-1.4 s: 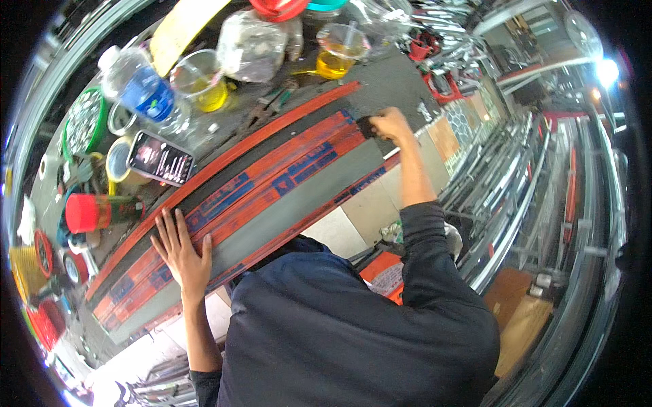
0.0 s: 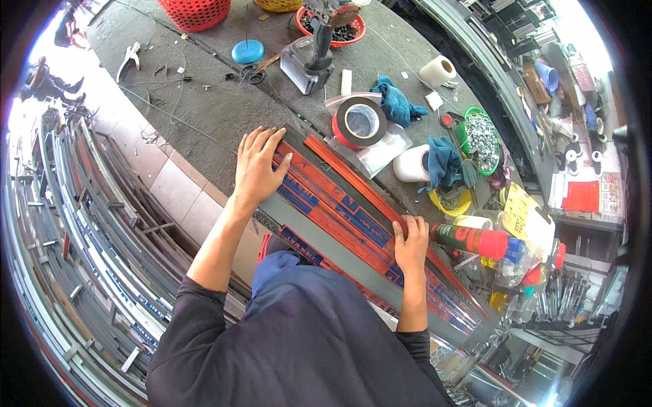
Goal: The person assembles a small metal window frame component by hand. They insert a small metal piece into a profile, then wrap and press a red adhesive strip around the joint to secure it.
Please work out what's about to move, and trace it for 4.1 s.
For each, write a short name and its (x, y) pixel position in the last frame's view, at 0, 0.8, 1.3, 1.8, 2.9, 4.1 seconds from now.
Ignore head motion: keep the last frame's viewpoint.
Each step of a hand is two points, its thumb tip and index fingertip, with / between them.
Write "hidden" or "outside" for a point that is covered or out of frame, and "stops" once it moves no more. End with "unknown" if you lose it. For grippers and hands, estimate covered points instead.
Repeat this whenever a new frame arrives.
long red-orange profile strip: (397, 221) (384, 221) (376, 212) (355, 194) (388, 209) (367, 193)
left hand: (285, 154)/(281, 129) (359, 271)/(381, 233) (369, 267)/(384, 237) (366, 275)/(383, 246) (365, 282)/(380, 248) (369, 248)/(381, 212)
right hand: (394, 223)/(402, 218) (391, 220)/(395, 218) (380, 207)/(382, 201) (347, 176)/(351, 172) (329, 154)/(333, 153) (351, 173)/(356, 172)

